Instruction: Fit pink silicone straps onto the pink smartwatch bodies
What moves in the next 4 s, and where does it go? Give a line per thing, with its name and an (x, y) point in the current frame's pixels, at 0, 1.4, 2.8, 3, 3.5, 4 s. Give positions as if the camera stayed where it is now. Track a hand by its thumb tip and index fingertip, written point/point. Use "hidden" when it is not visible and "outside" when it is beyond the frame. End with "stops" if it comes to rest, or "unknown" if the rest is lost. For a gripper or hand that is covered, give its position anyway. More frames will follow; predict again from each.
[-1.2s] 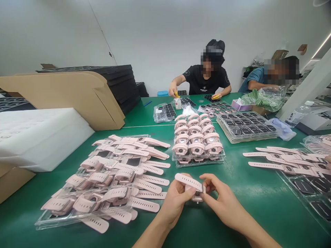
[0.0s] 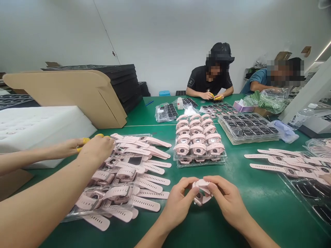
pink smartwatch with strap: (202, 192) (201, 193) (201, 192) (204, 195) (203, 197) (207, 202)
left hand: (198, 186)/(201, 183) (200, 191)/(200, 185) (200, 191)/(200, 185) (203, 195)/(203, 188) (202, 194)/(202, 188) (198, 192)/(206, 190)
right hand: (208, 184)/(201, 184) (207, 189)/(202, 192) (205, 189)/(201, 191) (207, 187)/(203, 188) (204, 191)/(200, 192) (204, 188)/(204, 192)

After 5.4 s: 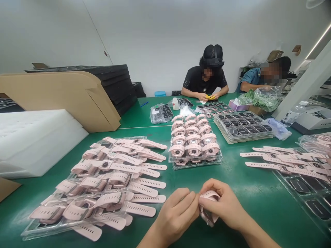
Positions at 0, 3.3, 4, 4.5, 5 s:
pink smartwatch with strap: hidden (135, 139) (188, 196) (200, 202) (203, 201)
right hand: (200, 200)/(202, 198) (136, 142)/(138, 137) (206, 208)/(200, 188) (199, 188)/(200, 190) (202, 184)/(206, 185)

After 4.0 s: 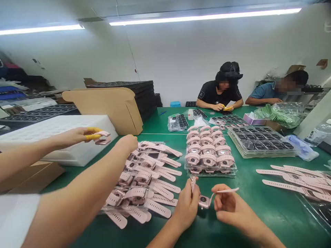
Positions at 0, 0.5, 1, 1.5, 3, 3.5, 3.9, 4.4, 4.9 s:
pink smartwatch with strap: (204, 201) (215, 210) (218, 208) (216, 209) (213, 212) (214, 202) (219, 201) (222, 218) (213, 197)
left hand: (197, 187)/(199, 180) (216, 212)/(219, 203) (215, 204)/(216, 202) (211, 191)/(210, 187) (216, 195)/(216, 192) unknown
right hand: (222, 214)/(215, 195) (214, 195)/(215, 198) (218, 190)/(221, 193) (226, 188)/(213, 188) (219, 184)/(213, 185) (212, 185)/(202, 188) (217, 186)/(213, 190) (225, 177)/(221, 182) (214, 189)/(210, 193)

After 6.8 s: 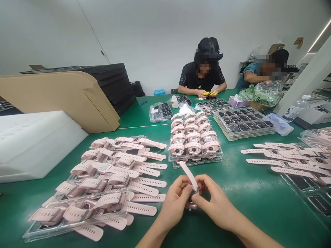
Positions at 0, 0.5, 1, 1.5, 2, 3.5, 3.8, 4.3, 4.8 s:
pink smartwatch with strap: (192, 195) (196, 196) (199, 191) (200, 193) (204, 199) (197, 194) (198, 194) (200, 193) (203, 197)
left hand: (194, 184)/(195, 186) (189, 183)/(192, 184) (196, 189)/(193, 176) (198, 191)/(199, 187) (202, 197)/(206, 193) (194, 190)/(194, 185) (195, 192)/(197, 188) (193, 188)/(195, 180) (192, 193)/(200, 191)
right hand: (193, 197)/(192, 187) (194, 188)/(196, 190) (198, 182)/(197, 184) (202, 183)/(198, 170) (207, 181)/(197, 176) (201, 185)/(195, 189) (200, 187)/(194, 189) (201, 179)/(197, 182) (197, 185)/(202, 186)

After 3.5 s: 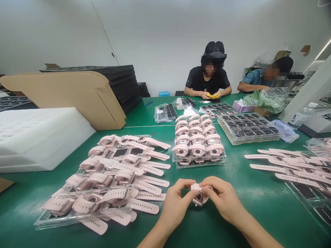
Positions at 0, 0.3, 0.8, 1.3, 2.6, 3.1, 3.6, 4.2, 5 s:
pink smartwatch with strap: (199, 195) (201, 195) (203, 194) (206, 198) (134, 146) (133, 149) stops
pink smartwatch with strap: hidden hidden hidden hidden hidden (134, 142) (134, 141) (182, 188) (204, 198)
left hand: (197, 191)/(197, 187) (198, 193)/(200, 189) (196, 189)/(198, 181) (196, 193)/(203, 192) (204, 201)/(199, 207) unknown
right hand: (204, 186)/(198, 190) (203, 189)/(197, 190) (205, 180)/(200, 183) (200, 186)/(205, 187) (130, 144)/(128, 143) (136, 142)/(139, 139) (135, 139)/(140, 138) (212, 202)/(199, 185) (203, 181)/(207, 185)

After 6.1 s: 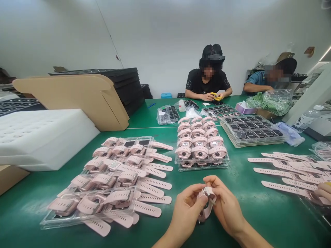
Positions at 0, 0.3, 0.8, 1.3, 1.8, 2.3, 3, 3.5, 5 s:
pink smartwatch with strap: (206, 203) (203, 203) (203, 206) (208, 218) (203, 198) (205, 191) (195, 196) (206, 206) (204, 196)
left hand: (208, 195)/(207, 188) (204, 192)/(206, 184) (206, 192)/(210, 194) (219, 209)/(219, 215) (203, 197)/(209, 194) (199, 198)/(208, 193) (200, 193)/(204, 194) (207, 199)/(207, 191) (200, 193)/(204, 187)
right hand: (209, 186)/(207, 184) (207, 191)/(208, 184) (204, 187)/(198, 186) (215, 176)/(213, 180) (204, 186)/(202, 193) (207, 181)/(204, 191) (201, 194)/(193, 185) (201, 193)/(199, 193) (211, 185)/(204, 190)

